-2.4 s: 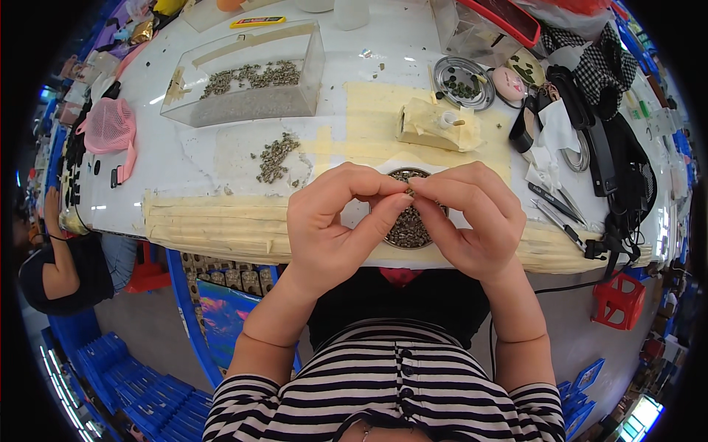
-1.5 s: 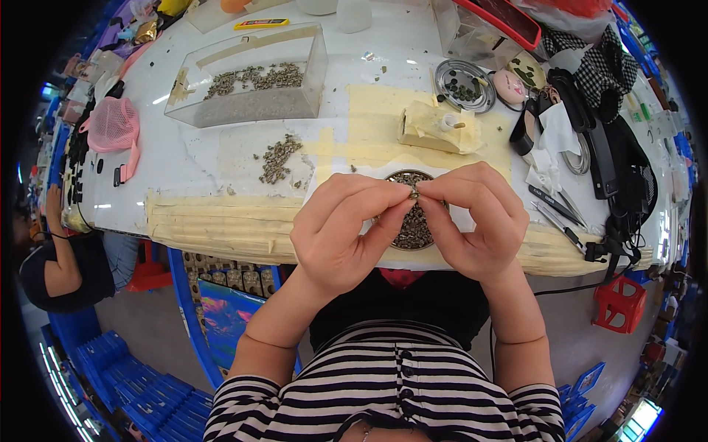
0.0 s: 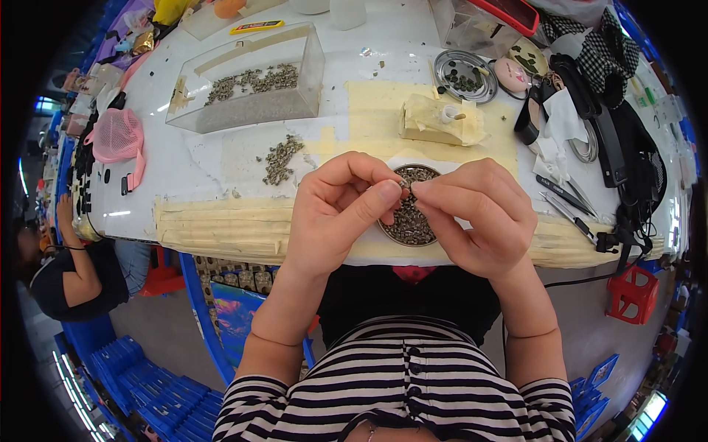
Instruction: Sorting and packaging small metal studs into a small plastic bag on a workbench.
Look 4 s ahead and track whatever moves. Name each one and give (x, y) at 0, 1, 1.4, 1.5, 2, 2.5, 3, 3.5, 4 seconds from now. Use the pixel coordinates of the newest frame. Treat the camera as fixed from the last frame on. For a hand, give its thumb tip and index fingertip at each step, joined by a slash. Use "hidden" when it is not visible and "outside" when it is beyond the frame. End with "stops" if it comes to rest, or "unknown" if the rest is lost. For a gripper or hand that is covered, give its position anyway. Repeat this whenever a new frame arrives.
small metal stud: (405, 187) (401, 183) (414, 185) (416, 184) (421, 190) (419, 188) (303, 187) hidden hidden
small metal stud: hidden hidden hidden hidden hidden hidden hidden (310, 177) (415, 190)
left hand: (389, 189)/(393, 180) (388, 187)/(389, 176) (403, 190)/(402, 178) (406, 191)/(404, 179) (407, 197)/(407, 188) (401, 196)/(404, 184) (299, 197)/(293, 180) (302, 187)/(300, 177) (407, 200)/(393, 149)
right hand: (422, 201)/(421, 185) (425, 202)/(423, 185) (438, 179)/(442, 167) (442, 175)/(446, 163) (451, 169)/(455, 154) (469, 157)/(474, 143) (473, 158)/(478, 145) (467, 160)/(472, 148) (423, 192)/(420, 176)

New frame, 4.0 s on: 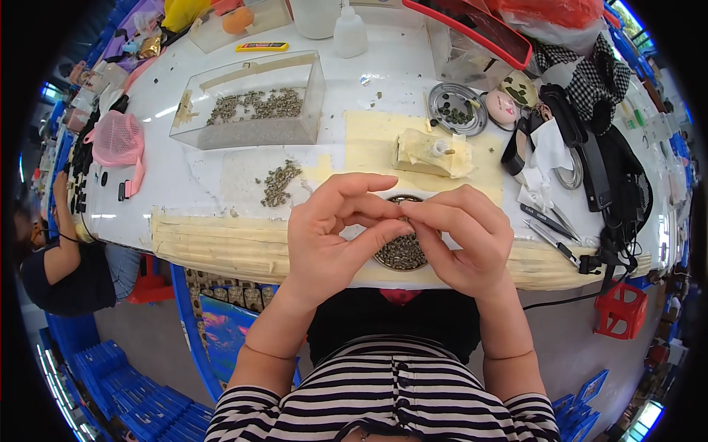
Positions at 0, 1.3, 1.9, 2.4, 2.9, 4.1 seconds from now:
left hand: (398, 228)/(387, 180) (397, 230)/(394, 215) (394, 226)/(392, 212) (385, 225)/(383, 212) (389, 233)/(391, 222) (383, 223)/(386, 207)

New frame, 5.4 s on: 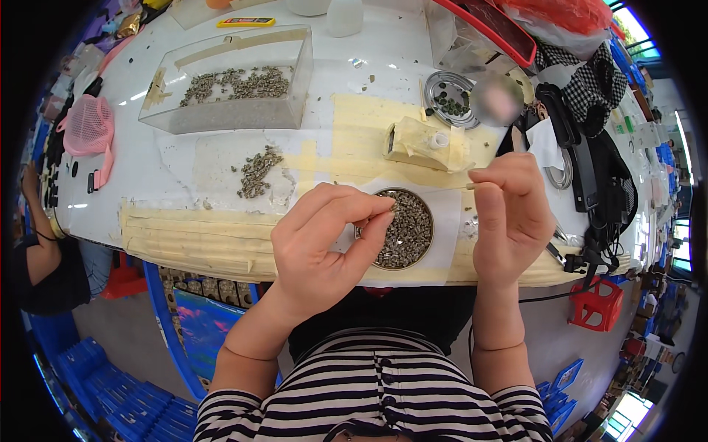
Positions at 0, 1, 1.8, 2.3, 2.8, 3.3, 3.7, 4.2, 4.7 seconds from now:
small metal stud: (394, 208) (398, 210) (397, 211) (388, 209) (381, 216) (376, 236) (378, 229) (389, 228) (391, 227)
thin needle with taped handle: (462, 187) (443, 196) (457, 189) (469, 98) stops
left hand: (376, 216)/(381, 203) (378, 215)/(385, 203) (379, 216)/(385, 203) (377, 217)/(383, 203) (368, 218)/(375, 213) (364, 236)/(373, 226) (362, 228)/(375, 222) (380, 230)/(383, 221) (377, 226)/(383, 217)
right hand: (466, 182)/(477, 174) (441, 192)/(450, 186) (465, 180)/(470, 176) (459, 154)/(474, 138) (393, 219)/(402, 216) (391, 237)/(393, 238) (391, 233)/(396, 230) (399, 232)/(401, 231) (398, 232)/(408, 232)

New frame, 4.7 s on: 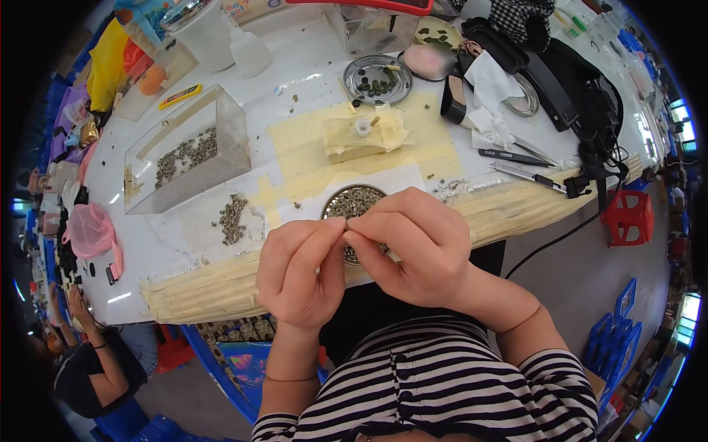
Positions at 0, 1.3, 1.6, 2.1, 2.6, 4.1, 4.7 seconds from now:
small metal stud: (346, 225) (345, 233) (349, 228) (345, 231) (350, 240) (351, 230) (351, 243)
left hand: (340, 229)/(335, 220) (335, 233)/(333, 226) (345, 230)/(338, 221) (342, 234)/(334, 225) (345, 240)/(339, 231) (340, 229)/(338, 225) (348, 240)/(340, 234)
right hand: (351, 228)/(360, 224) (353, 240)/(357, 230) (358, 236)/(362, 225) (352, 236)/(355, 228) (359, 238)/(354, 236) (360, 231)/(370, 226) (358, 246)/(363, 236)

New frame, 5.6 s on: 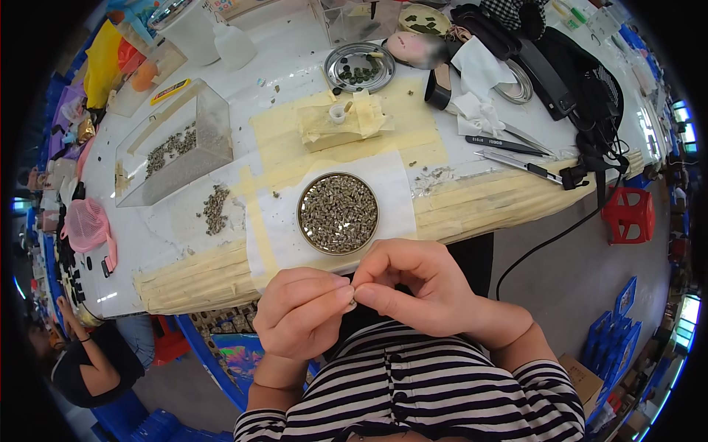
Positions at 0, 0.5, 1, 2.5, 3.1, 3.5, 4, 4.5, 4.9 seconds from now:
small metal stud: (354, 296) (373, 265) (386, 271) (375, 217) (366, 206) (365, 207) (371, 213) (367, 210) (362, 211)
left hand: (348, 287)/(349, 284) (359, 264)/(364, 257) (376, 276)/(376, 267) (362, 221)/(358, 211) (358, 214)/(350, 203) unknown
right hand: (359, 295)/(357, 292) (378, 264)/(383, 258) (393, 271)/(386, 269) (384, 227)/(381, 213) (375, 221)/(364, 201) (376, 220)/(365, 197) (374, 223)/(372, 206) (377, 220)/(369, 199) (393, 213)/(390, 191)

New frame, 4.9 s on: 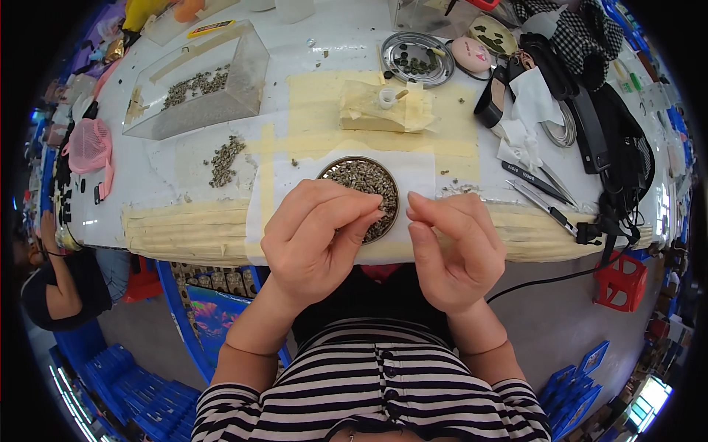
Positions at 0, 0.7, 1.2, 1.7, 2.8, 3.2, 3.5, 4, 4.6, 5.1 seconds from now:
small metal stud: (382, 207) (340, 191) (385, 222) (366, 209) (365, 214) (365, 214) (367, 213) hidden hidden hidden
left hand: (372, 208)/(369, 198) (329, 196)/(330, 184) (378, 223)/(372, 221) (365, 212)/(363, 202) (360, 214)/(362, 204) (360, 214)/(362, 204) (363, 215)/(364, 205) (435, 200)/(439, 184) (439, 204)/(437, 194) (404, 215)/(412, 191)
right hand: (412, 217)/(418, 194) (483, 204)/(492, 199) (483, 198)/(491, 197) (454, 198)/(465, 193) (474, 194)/(484, 192) (490, 188)/(498, 185) (490, 189)/(494, 182) (489, 185)/(507, 168) (497, 183)/(496, 172) (486, 183)/(490, 173)

